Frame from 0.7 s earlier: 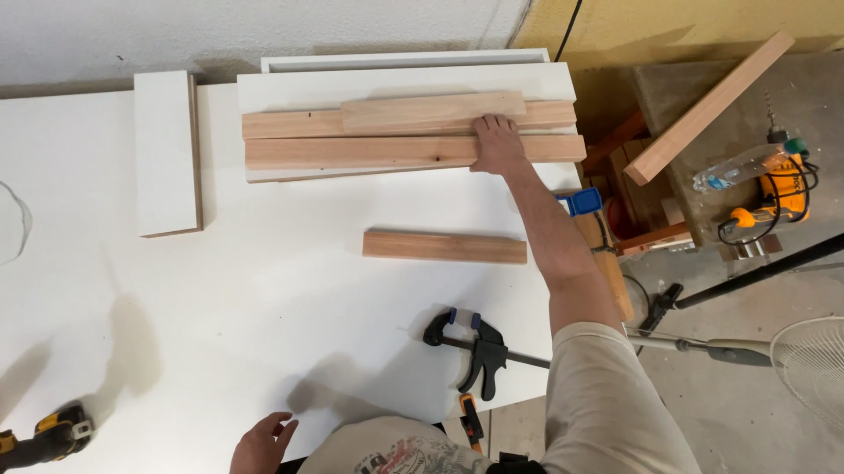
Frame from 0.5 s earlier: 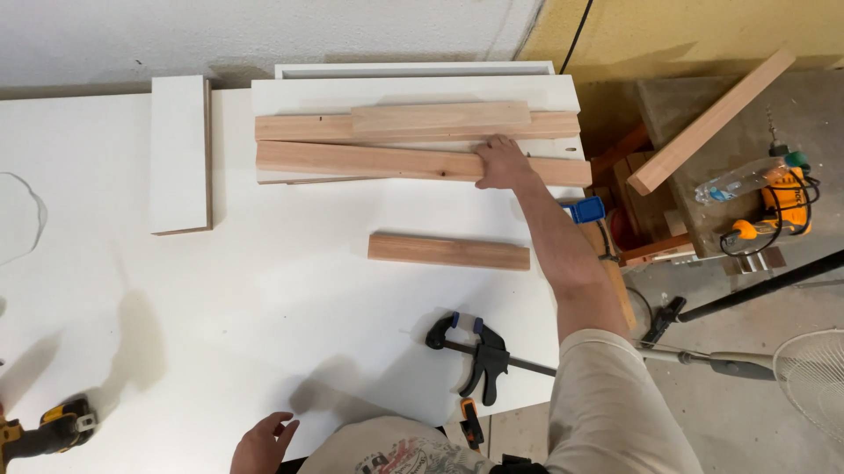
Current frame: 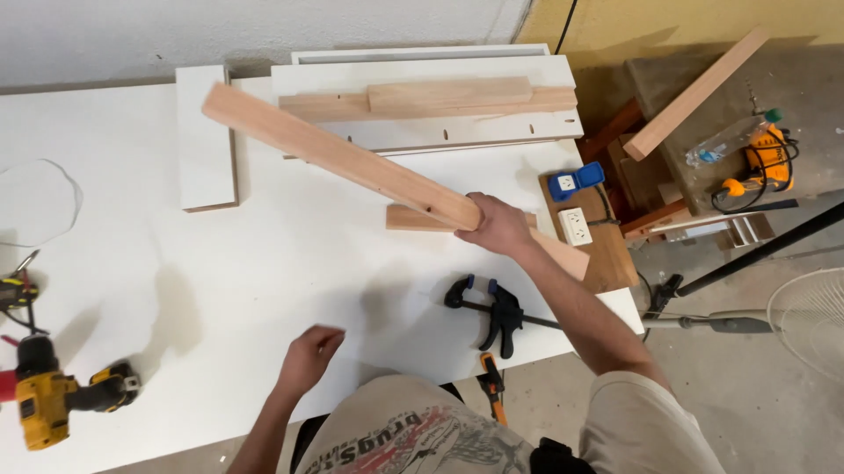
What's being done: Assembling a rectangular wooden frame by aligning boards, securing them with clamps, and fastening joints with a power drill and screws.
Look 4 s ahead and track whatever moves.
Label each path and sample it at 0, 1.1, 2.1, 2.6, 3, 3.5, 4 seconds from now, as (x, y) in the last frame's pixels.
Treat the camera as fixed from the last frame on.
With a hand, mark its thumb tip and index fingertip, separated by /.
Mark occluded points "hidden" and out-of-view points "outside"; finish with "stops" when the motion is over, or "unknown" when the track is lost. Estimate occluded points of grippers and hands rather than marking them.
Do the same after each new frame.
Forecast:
long wooden board with a knot: (400, 186) (241, 245) (275, 222) (257, 227) (261, 218) (269, 216) (279, 213)
left hand: (339, 339)/(343, 333) (251, 306)/(256, 285) (330, 325)/(307, 322) (290, 303)/(270, 300) (290, 286)/(267, 282) (292, 280)/(267, 271) (296, 314)/(262, 308)
right hand: (457, 233)/(466, 204) (342, 387)/(356, 395) (320, 359)/(326, 363) (343, 409)/(352, 405) (377, 411)/(377, 411) (397, 358)/(397, 358) (470, 106)/(458, 81)

